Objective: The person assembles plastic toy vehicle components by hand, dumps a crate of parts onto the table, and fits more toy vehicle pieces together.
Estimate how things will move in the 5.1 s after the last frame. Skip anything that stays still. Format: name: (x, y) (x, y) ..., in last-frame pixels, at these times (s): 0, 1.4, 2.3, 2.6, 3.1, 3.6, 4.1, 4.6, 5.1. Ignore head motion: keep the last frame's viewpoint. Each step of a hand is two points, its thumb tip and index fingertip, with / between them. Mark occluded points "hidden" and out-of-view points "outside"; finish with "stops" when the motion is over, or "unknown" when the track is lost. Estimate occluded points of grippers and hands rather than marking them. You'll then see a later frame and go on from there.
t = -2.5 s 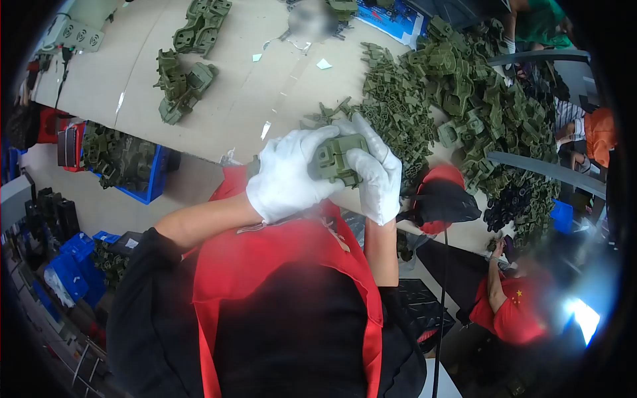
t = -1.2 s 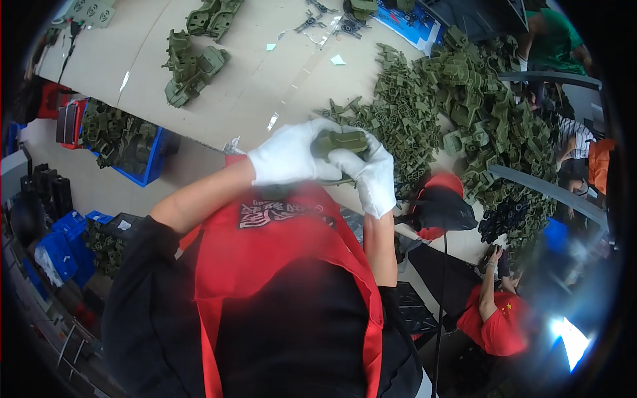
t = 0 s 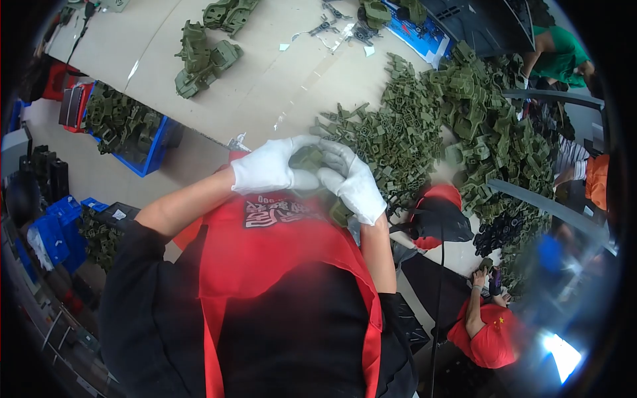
green toy vehicle assembly: (317, 169) (408, 156) (411, 154) (409, 159) hidden hidden hidden hidden hidden
green toy vehicle chassis: (193, 45) (193, 45) (193, 45) (193, 45) (193, 45) (190, 39) (319, 109) (312, 132) (308, 99)
green toy vehicle body shell: hidden hidden hidden hidden hidden hidden (340, 109) (328, 119) (335, 83)
left hand: (315, 182)/(320, 145) (376, 197)/(376, 142) (404, 191)/(423, 122) (396, 194)/(413, 136) (324, 110)/(305, 74) (201, 39)/(173, 50) (268, 112)/(300, 108) (311, 145)/(310, 85) (303, 127)/(311, 65)
right hand: (319, 173)/(323, 144) (421, 179)/(441, 132) (397, 187)/(424, 129) (392, 185)/(421, 139) (511, 86)/(525, 86) (491, 85)/(501, 79) (341, 123)/(329, 73) (315, 146)/(314, 124) (334, 104)/(339, 94)

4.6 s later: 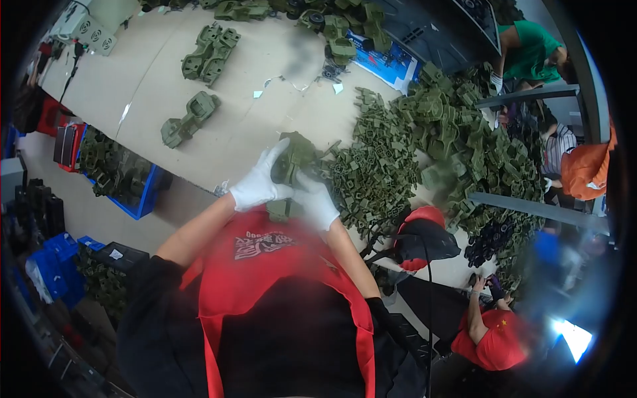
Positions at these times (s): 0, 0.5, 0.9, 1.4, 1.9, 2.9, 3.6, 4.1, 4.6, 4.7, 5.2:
green toy vehicle chassis: (287, 177) (277, 151) (294, 160) (302, 157) (302, 167) (285, 169) (292, 154) (291, 138) (278, 145) (276, 145) (256, 140)
green toy vehicle body shell: (299, 164) (305, 126) (303, 120) stops
left hand: (285, 189)/(279, 134) (271, 180)/(276, 118) (299, 135)/(300, 114) (316, 163)/(315, 129) (319, 178)/(311, 138) (298, 166)/(298, 141) (293, 173)/(301, 164) (302, 153)/(303, 132) (296, 163)/(299, 144) (293, 163)/(297, 145) (265, 150)/(264, 129)
right hand: (290, 189)/(288, 169) (305, 147)/(311, 136) (360, 133)/(360, 126) (336, 159)/(346, 138) (328, 151)/(334, 146) (318, 143)/(323, 136) (341, 154)/(342, 150) (328, 184)/(337, 176) (305, 185)/(314, 181) (303, 181)/(310, 181) (311, 134)/(308, 140)

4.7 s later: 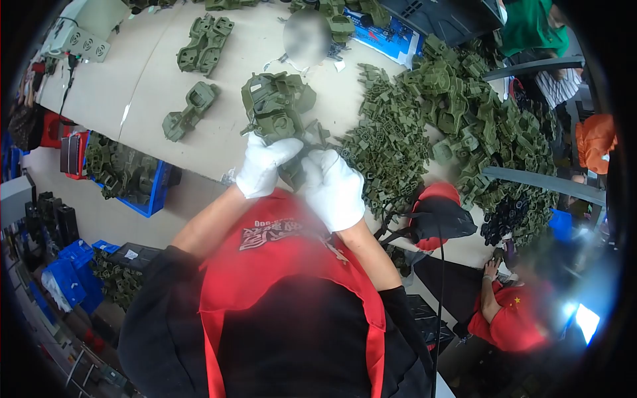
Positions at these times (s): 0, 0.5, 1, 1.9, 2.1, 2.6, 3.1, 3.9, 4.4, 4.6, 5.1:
green toy vehicle chassis: (276, 124) (256, 122) (235, 127) (279, 124) (266, 114) (316, 159) (324, 190) (327, 166) (307, 182) (299, 188) (313, 187)
green toy vehicle body shell: (305, 99) (305, 99) (286, 109) (297, 131) (283, 110) (325, 149) (330, 179) (331, 155) (313, 176) (307, 184) (318, 183)
left hand: (296, 141)/(298, 123) (266, 131)/(263, 110) (207, 120)/(239, 111) (293, 125)/(307, 99) (282, 112)/(294, 95) (285, 216)/(288, 204) (317, 213)/(309, 159) (305, 166)/(307, 125) (291, 177)/(303, 156) (299, 208)/(313, 165) (311, 200)/(326, 156)
right hand: (308, 160)/(315, 159) (314, 112)/(312, 118) (291, 99)/(296, 91) (305, 118)/(312, 87) (315, 146)/(326, 117) (337, 175)/(349, 136) (331, 205)/(333, 151) (385, 158)/(382, 145) (303, 177)/(305, 159) (304, 204)/(304, 162) (315, 216)/(331, 166)

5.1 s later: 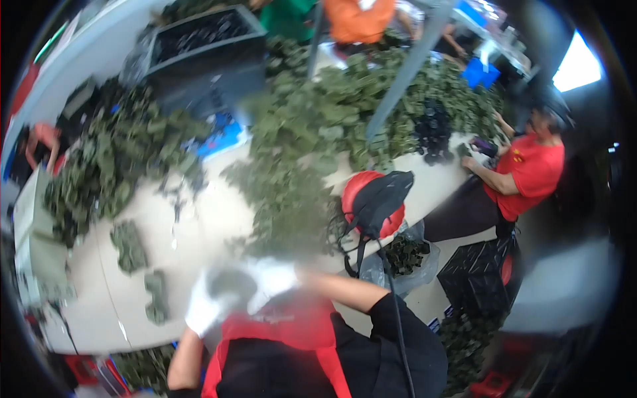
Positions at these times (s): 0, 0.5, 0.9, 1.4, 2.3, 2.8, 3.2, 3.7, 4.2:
green toy vehicle chassis: (231, 287) (232, 237) (245, 227) (257, 261) hidden hidden hidden hidden hidden
green toy vehicle body shell: (233, 282) (229, 228) (243, 217) (259, 252) hidden hidden hidden hidden hidden
green toy vehicle body shell: (156, 297) (156, 297) (156, 297) (156, 297) (155, 295) (154, 295) (163, 278) (221, 222) (199, 242)
green toy vehicle chassis: hidden hidden hidden hidden hidden (154, 301) (166, 282) (222, 230) (207, 251)
left hand: (236, 295)/(222, 263) (244, 250)/(217, 213) (265, 266)/(238, 231) (264, 292)/(251, 264) (158, 297)/(149, 298) (158, 301)/(146, 304) (165, 284)/(168, 285) (224, 247)/(203, 238) (222, 258)/(188, 239)
right hand: (246, 302)/(231, 265) (232, 264)/(230, 238) (248, 248)/(234, 208) (260, 265)/(249, 239) (376, 61)/(377, 55) (327, 102)/(360, 90) (324, 85)/(345, 79) (224, 202)/(236, 177) (223, 262)/(207, 236)

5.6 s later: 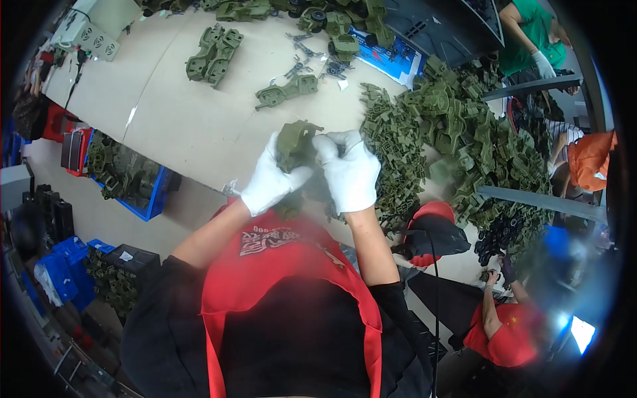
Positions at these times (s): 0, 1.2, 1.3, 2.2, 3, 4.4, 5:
green toy vehicle body shell: (287, 92) (287, 92) (287, 92) (287, 92) (287, 92) (312, 115) (292, 125)
green toy vehicle chassis: (295, 159) (273, 150) (262, 148) (270, 139) (259, 138) (250, 142) (269, 147)
left hand: (310, 170)/(300, 135) (281, 148)/(284, 127) (263, 135)/(273, 129) (285, 154)/(283, 132) (279, 155)/(278, 131) (224, 125)/(256, 124) (245, 139)/(291, 123)
right hand: (319, 145)/(331, 142) (337, 119)/(336, 118) (323, 141)/(336, 138) (300, 173)/(310, 167) (295, 167)/(301, 168) (315, 126)/(326, 118) (310, 174)/(307, 167)

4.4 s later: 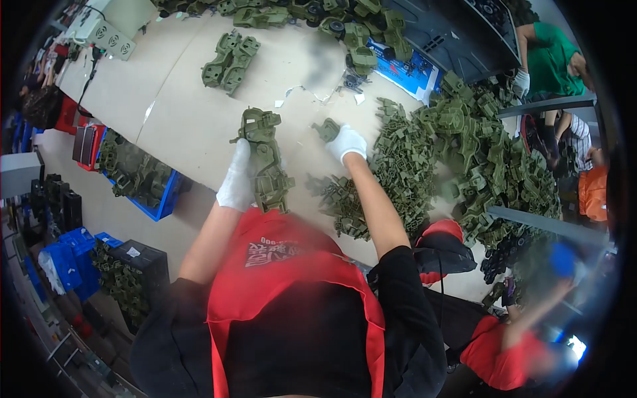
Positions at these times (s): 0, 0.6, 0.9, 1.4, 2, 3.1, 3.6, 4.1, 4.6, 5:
green toy vehicle body shell: (327, 130) (307, 150) (292, 163) (307, 171) (301, 170) (335, 223) (331, 232) (327, 229) (335, 211) (308, 215)
green toy vehicle chassis: (265, 157) (283, 166) (281, 166) (286, 166) (282, 160) (328, 223) (327, 234) (324, 232) (335, 217) (306, 216)
left hand: (239, 140)/(271, 139) (260, 159)/(306, 142) (265, 167)/(307, 141) (259, 177)/(308, 139) (299, 171)/(307, 139) (316, 244)/(325, 185) (328, 261)/(323, 217) (325, 257)/(328, 218) (311, 225)/(310, 176) (312, 230)/(313, 203)
right hand: (330, 140)/(341, 133) (323, 196)/(320, 188) (304, 196)/(307, 164) (320, 174)/(326, 157) (312, 165)/(318, 144) (337, 237)/(337, 194) (329, 252)/(338, 206) (327, 237)/(340, 198) (387, 207)/(390, 193) (301, 216)/(307, 195)

